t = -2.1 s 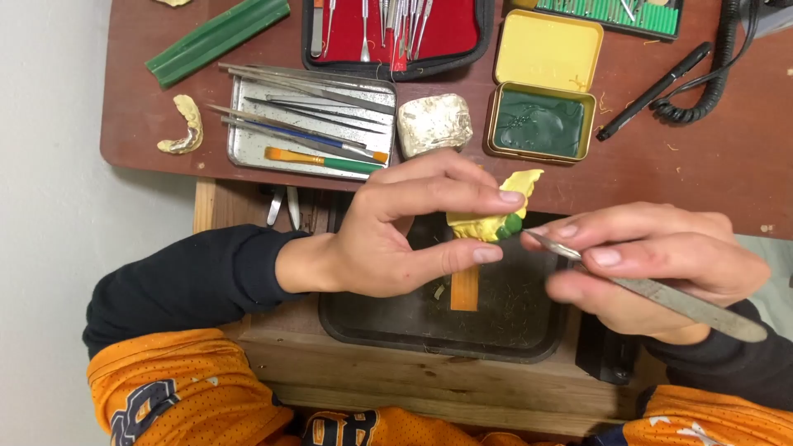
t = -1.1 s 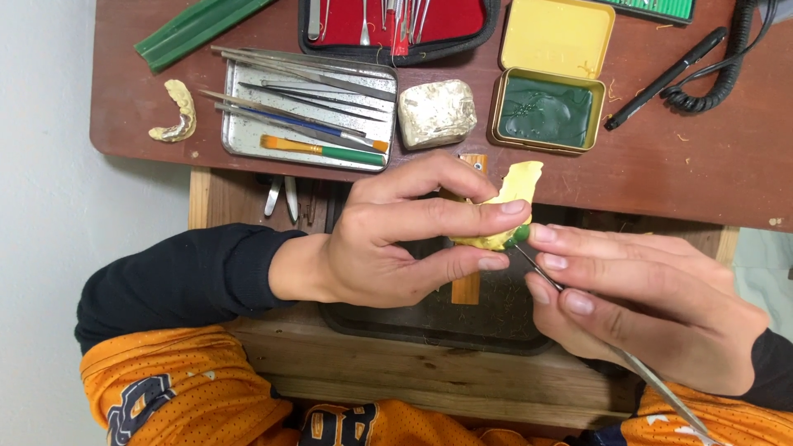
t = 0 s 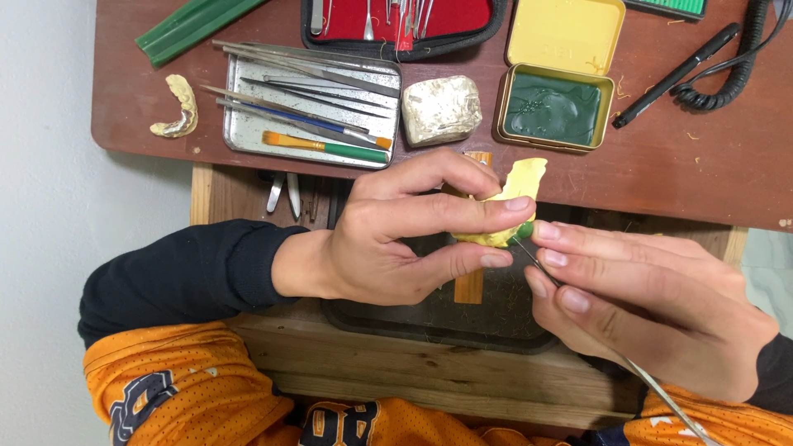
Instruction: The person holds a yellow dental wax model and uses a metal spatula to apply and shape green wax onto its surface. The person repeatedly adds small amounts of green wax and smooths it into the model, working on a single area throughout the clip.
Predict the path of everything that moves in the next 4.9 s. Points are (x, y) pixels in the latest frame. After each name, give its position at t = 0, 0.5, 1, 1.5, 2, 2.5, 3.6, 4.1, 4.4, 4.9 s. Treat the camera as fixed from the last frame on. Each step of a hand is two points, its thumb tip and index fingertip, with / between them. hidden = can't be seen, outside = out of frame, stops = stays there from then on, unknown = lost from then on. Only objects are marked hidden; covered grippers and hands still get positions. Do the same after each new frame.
yellow dental model with green wax: (508, 209) (507, 211) (507, 211) (508, 212) (509, 211) (510, 212) (513, 227) stops
metal scalpel-like spatula: (615, 343) (614, 345) (612, 346) (609, 348) (609, 349) (609, 350) (644, 351) stops
right hand: (563, 311)/(548, 264) (565, 308)/(548, 267) (553, 311)/(546, 265) (570, 315)/(547, 269) (572, 314)/(545, 271) (570, 315)/(544, 274) (577, 312)/(564, 269) (589, 316)/(560, 274) (573, 315)/(560, 268) (557, 312)/(560, 270)

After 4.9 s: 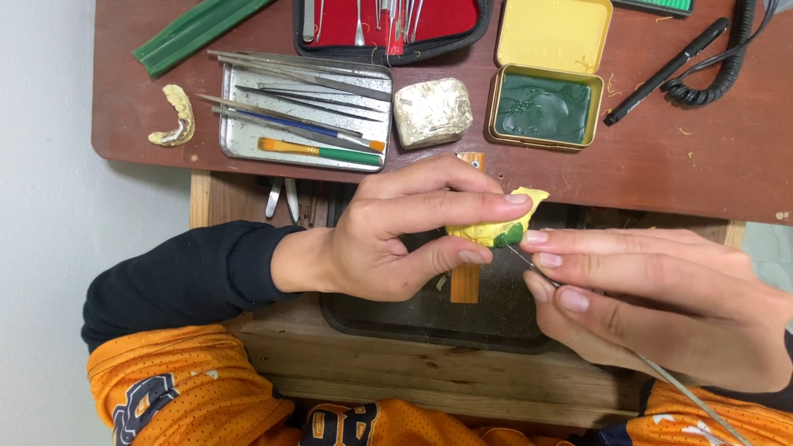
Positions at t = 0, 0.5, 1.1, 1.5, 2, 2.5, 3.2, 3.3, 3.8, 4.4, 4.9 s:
yellow dental model with green wax: (498, 224) (502, 228) (503, 235) (502, 231) (502, 214) (501, 207) stops
metal scalpel-like spatula: (628, 347) (636, 350) (639, 356) (637, 353) (624, 351) (607, 350) (604, 352) (603, 352) (601, 351) (597, 352) (595, 353)
left hand: (488, 252)/(513, 201) (487, 252)/(516, 207) (489, 264)/(519, 213) (489, 260)/(517, 209) (493, 260)/(512, 211) (496, 259)/(509, 213) stops
right hand: (549, 309)/(548, 268) (543, 302)/(550, 271) (556, 309)/(553, 275) (551, 306)/(551, 271) (551, 313)/(553, 265) (571, 311)/(541, 275) (559, 313)/(540, 275) (564, 313)/(538, 276) (562, 313)/(536, 278) stops

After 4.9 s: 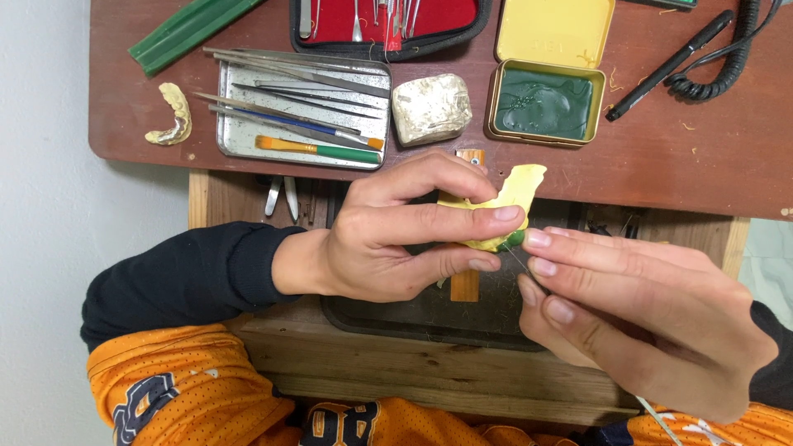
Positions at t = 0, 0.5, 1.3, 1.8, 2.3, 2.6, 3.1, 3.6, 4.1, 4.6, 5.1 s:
metal scalpel-like spatula: (596, 353) (659, 312) (652, 284) (656, 277) (658, 279) (658, 280) (659, 280) (664, 311) (604, 348) stops
right hand: (558, 316)/(538, 278) (556, 287)/(590, 281) (547, 276)/(582, 264) (545, 274)/(596, 263) (545, 272)/(596, 265) (545, 274)/(596, 267) (549, 272)/(592, 270) (562, 282)/(601, 283) (555, 316)/(543, 278) (558, 312)/(543, 277) (555, 308)/(541, 273)

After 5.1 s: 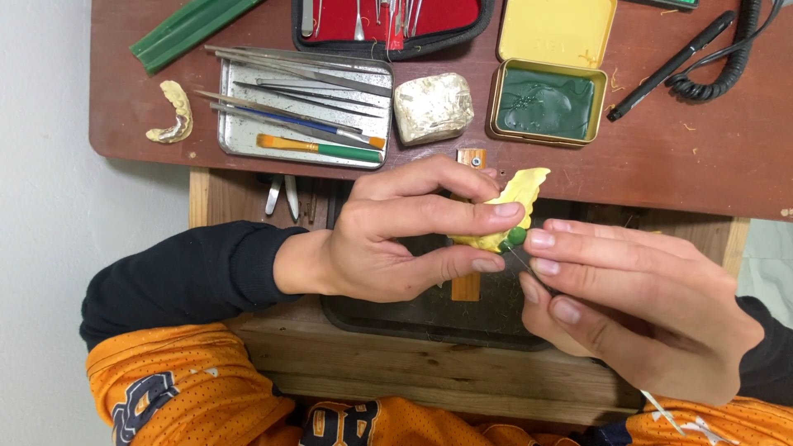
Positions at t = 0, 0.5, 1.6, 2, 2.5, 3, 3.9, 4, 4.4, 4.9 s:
yellow dental model with green wax: (503, 214) (503, 217) (503, 227) (503, 229) (501, 231) (502, 232) stops
metal scalpel-like spatula: (601, 347) (600, 348) (622, 349) (638, 343) (638, 347) stops
right hand: (557, 307)/(544, 272) (559, 309)/(544, 273) (566, 309)/(547, 276) (540, 294)/(557, 276) (539, 292)/(552, 277) (553, 298)/(548, 273) (568, 308)/(548, 277) stops

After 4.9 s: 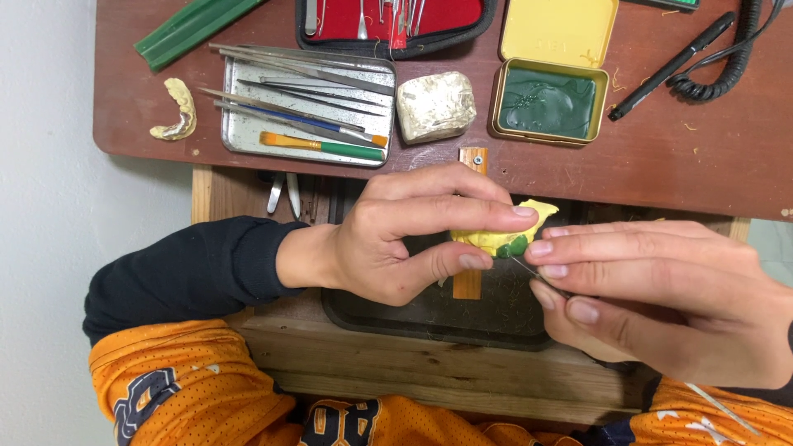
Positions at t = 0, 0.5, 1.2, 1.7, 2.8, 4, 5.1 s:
yellow dental model with green wax: (504, 233) (504, 218) (483, 201) (479, 206) (481, 208) (489, 213) (498, 219)
metal scalpel-like spatula: (636, 347) (631, 339) (623, 332) (617, 334) (616, 341) (605, 350) (602, 351)
left hand: (486, 256)/(518, 216) (494, 255)/(505, 210) (501, 254)/(487, 201) (508, 255)/(484, 207) (505, 258)/(485, 215) (506, 275)/(493, 215) (502, 286)/(498, 213)
right hand: (570, 306)/(555, 275) (549, 296)/(558, 268) (575, 295)/(549, 262) (574, 295)/(541, 262) (551, 299)/(537, 262) (554, 305)/(539, 268) (550, 302)/(549, 274)

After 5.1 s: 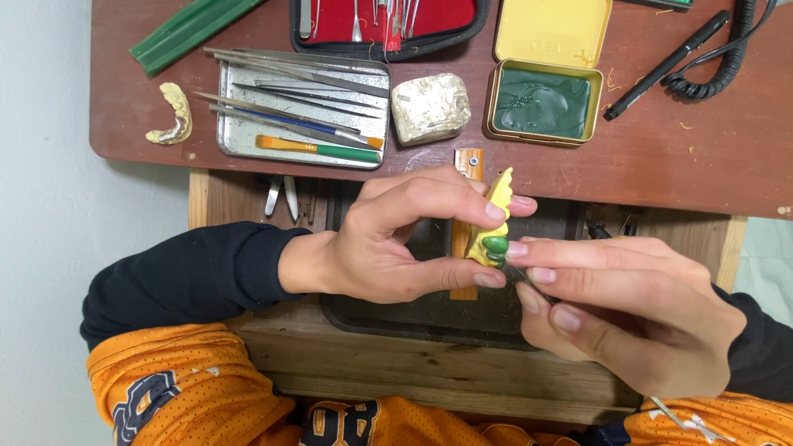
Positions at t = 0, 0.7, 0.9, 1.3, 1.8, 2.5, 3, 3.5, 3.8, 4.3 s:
metal scalpel-like spatula: (597, 352) (593, 347) (592, 348) (586, 346) (636, 285) (636, 276) stops
right hand: (546, 303)/(544, 276) (538, 303)/(539, 273) (541, 302)/(540, 270) (545, 303)/(539, 269) (555, 281)/(576, 272) (551, 274)/(570, 266) (547, 270)/(580, 264) stops

